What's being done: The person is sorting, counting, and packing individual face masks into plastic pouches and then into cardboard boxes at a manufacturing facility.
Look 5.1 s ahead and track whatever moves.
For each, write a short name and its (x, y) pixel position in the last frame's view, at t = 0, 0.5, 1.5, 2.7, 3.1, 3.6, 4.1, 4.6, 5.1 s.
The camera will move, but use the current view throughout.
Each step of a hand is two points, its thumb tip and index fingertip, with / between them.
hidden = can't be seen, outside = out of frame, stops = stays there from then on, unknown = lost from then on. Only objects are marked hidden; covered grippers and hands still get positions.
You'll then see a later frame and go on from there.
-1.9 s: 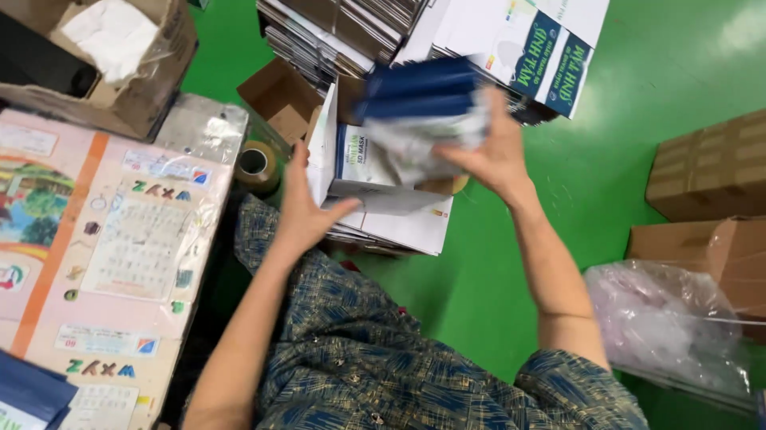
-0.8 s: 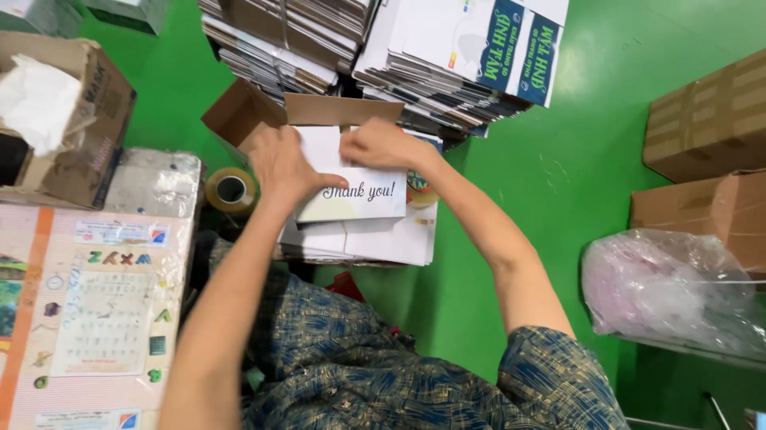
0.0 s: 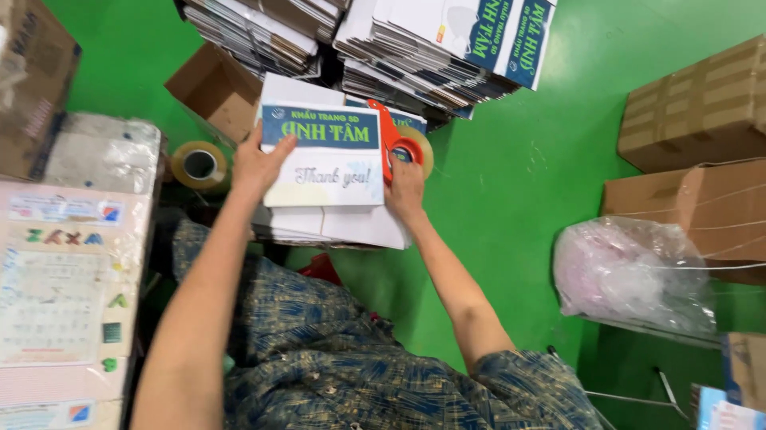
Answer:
white printed cardboard mask box: (323, 155) (320, 178) (322, 175) (311, 168) (325, 151) (301, 172) hidden hidden hidden
orange tape dispenser with tape roll: (402, 146) (384, 166) (335, 177) (343, 160) (414, 278) (410, 280) (421, 275) (488, 224) (391, 173)
white printed cardboard mask box: hidden hidden hidden hidden hidden (329, 179) (329, 179) (334, 180) (300, 165)
left hand: (295, 139)/(264, 122) (321, 138)/(316, 109) (305, 103)/(297, 96) (290, 131)/(288, 115) (298, 134)/(288, 113) (315, 209)/(332, 173) unknown
right hand: (379, 180)/(392, 152) (436, 188)/(423, 166) (386, 189)/(379, 178) (383, 154)/(375, 161) (439, 295)/(432, 277) (414, 283)/(418, 269) (426, 292)/(430, 267) (466, 241)/(484, 224) (363, 197)/(383, 162)

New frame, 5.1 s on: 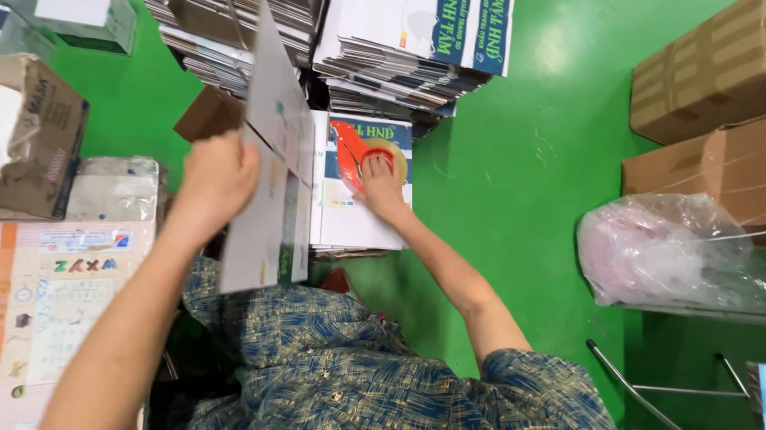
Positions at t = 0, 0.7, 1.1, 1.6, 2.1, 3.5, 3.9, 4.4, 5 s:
orange tape dispenser with tape roll: (369, 159) (376, 162) (376, 162) (376, 162) (376, 162) (278, 131) (275, 128) (295, 124) (416, 166)
white printed cardboard mask box: (273, 161) (298, 165) (289, 174) (288, 168) (282, 172) (303, 180) (302, 175) (292, 172) (293, 155)
left hand: (255, 145)/(243, 156) (236, 153)/(234, 150) (290, 156)/(266, 140) (283, 180)/(200, 108) (257, 151)/(196, 107) (185, 117)/(226, 115) (240, 141)/(223, 126) (238, 165)/(177, 131) (251, 176)/(267, 137)
right hand: (351, 188)/(363, 150) (348, 93)/(352, 36) (294, 181)/(305, 136) (319, 112)/(309, 89) (361, 152)/(358, 136) (261, 108)/(290, 117) (257, 104)/(287, 113) (294, 108)/(321, 111) (407, 175)/(431, 166)

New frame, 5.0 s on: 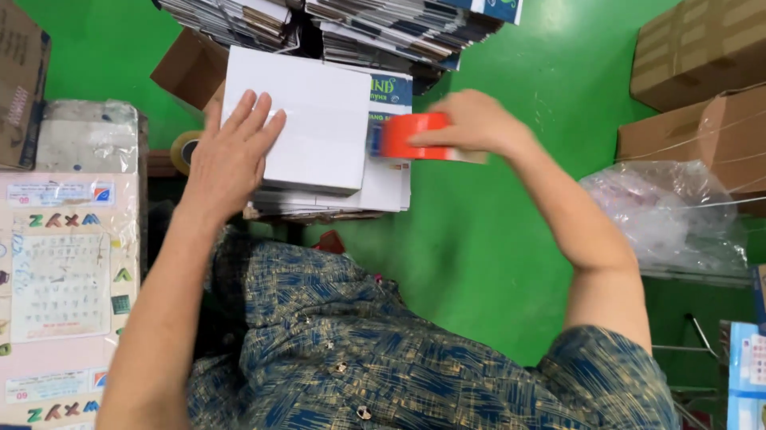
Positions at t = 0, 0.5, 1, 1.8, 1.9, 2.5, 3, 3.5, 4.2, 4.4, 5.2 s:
orange tape dispenser with tape roll: (425, 137) (374, 108) (400, 169) stops
white printed cardboard mask box: (297, 123) (289, 119) (194, 152) (196, 113) (208, 148) (296, 180) stops
left hand: (254, 145)/(270, 102) (288, 186)/(281, 117) (224, 226)/(148, 184) outside unknown
right hand: (417, 147)/(440, 138) (359, 114)/(361, 101) (327, 169)/(332, 124) (189, 184)/(158, 95) (157, 200)/(125, 132) outside outside outside outside (4, 422)/outside outside

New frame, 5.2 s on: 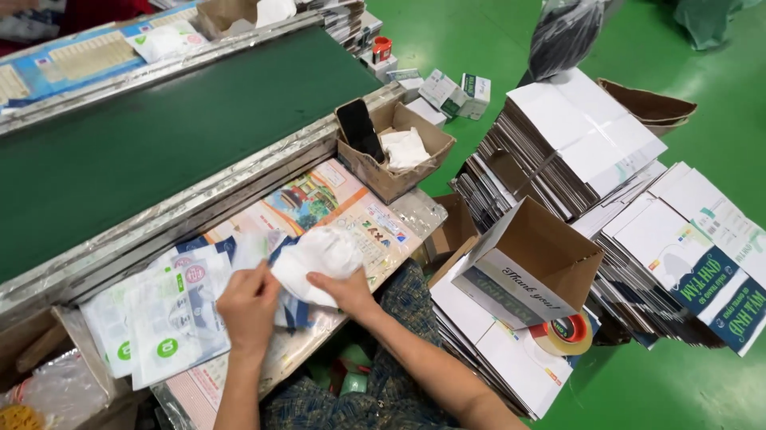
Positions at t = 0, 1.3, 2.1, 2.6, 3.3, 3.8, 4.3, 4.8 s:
blue and white plastic mask pouch: (266, 272) (316, 281) (319, 234) (308, 224) stops
stack of white face masks: hidden outside outside (123, 208) (334, 245) (306, 327) (313, 326) (330, 333)
left hand: (273, 276)/(268, 270) (324, 280)/(322, 263) (77, 208)/outside (128, 230)/(121, 214) (277, 302)/(279, 277) (314, 344)/(290, 310) (328, 344)/(290, 312) (328, 352)/(285, 300)
right hand: (312, 274)/(314, 255) (336, 287)/(326, 270) (348, 208)/(345, 186) (308, 232)/(307, 202) (356, 238)/(359, 224) (329, 329)/(320, 278) (319, 327)/(314, 303) (338, 312)/(331, 298)

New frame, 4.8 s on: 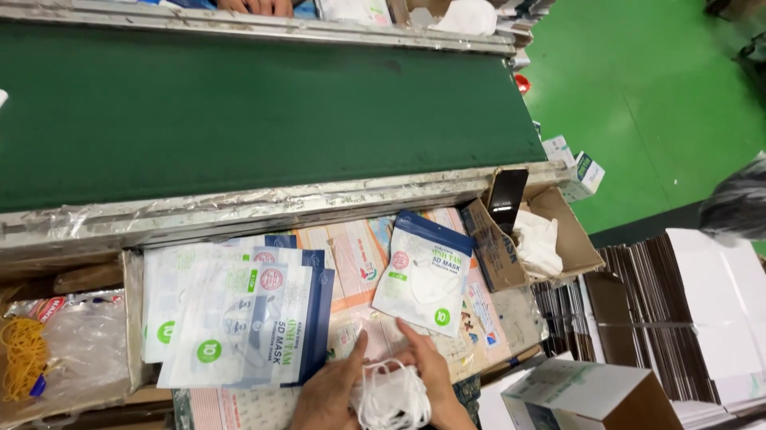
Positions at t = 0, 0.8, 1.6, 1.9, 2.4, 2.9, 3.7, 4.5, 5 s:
stack of white face masks: (389, 394) (418, 339) (399, 345) (394, 343) (388, 351) hidden hidden hidden hidden
blue and white plastic mask pouch: (243, 322) (270, 318) (298, 343) (315, 304) (362, 364) (378, 352) (400, 364) (414, 286) (428, 285)
left hand: (375, 409)/(357, 333) (333, 338)/(328, 312) (353, 347)/(350, 338) (346, 329)/(340, 298) (387, 389)/(383, 329) (385, 377)/(384, 338) (390, 354)/(390, 347) (359, 324)/(331, 277) (301, 317)/(283, 282)
right hand: (393, 360)/(390, 339) (401, 357)/(406, 345) (385, 363)/(394, 333) (377, 344)/(391, 320) (395, 362)/(397, 355) (380, 373)/(369, 349) (410, 350)/(415, 341) (415, 313)/(454, 268) (376, 345)/(376, 334)

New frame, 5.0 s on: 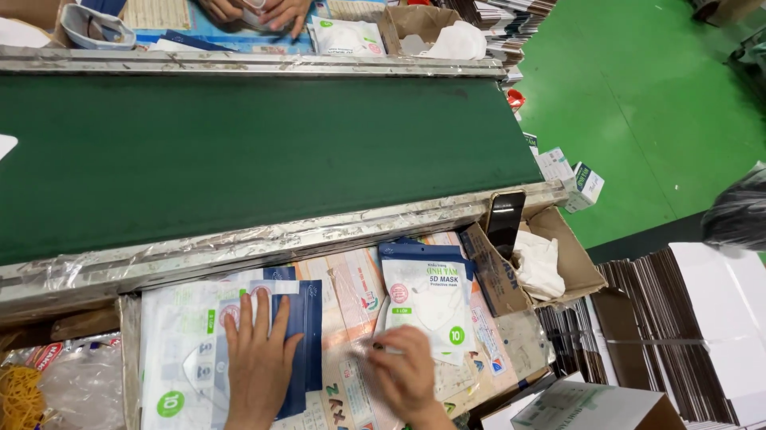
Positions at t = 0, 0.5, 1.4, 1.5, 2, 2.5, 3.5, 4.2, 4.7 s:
stack of white face masks: hidden hidden (55, 171) (55, 171) (95, 151) (356, 350) (359, 406) (377, 399) (376, 399)
left hand: (302, 335)/(283, 299) (253, 313)/(245, 276) (270, 238)/(256, 181) (243, 211)/(202, 135) (119, 173)/(99, 143) (342, 364)/(343, 335) (356, 400)/(345, 363) (360, 417)/(351, 374) (360, 419)/(369, 389)
right hand: (377, 361)/(376, 349) (319, 417)/(324, 401) (326, 408)/(325, 397) (325, 408)/(324, 398) (335, 399)/(333, 390) (363, 351)/(354, 306) (374, 404)/(392, 341) (368, 394)/(373, 361) (363, 390)/(361, 340)

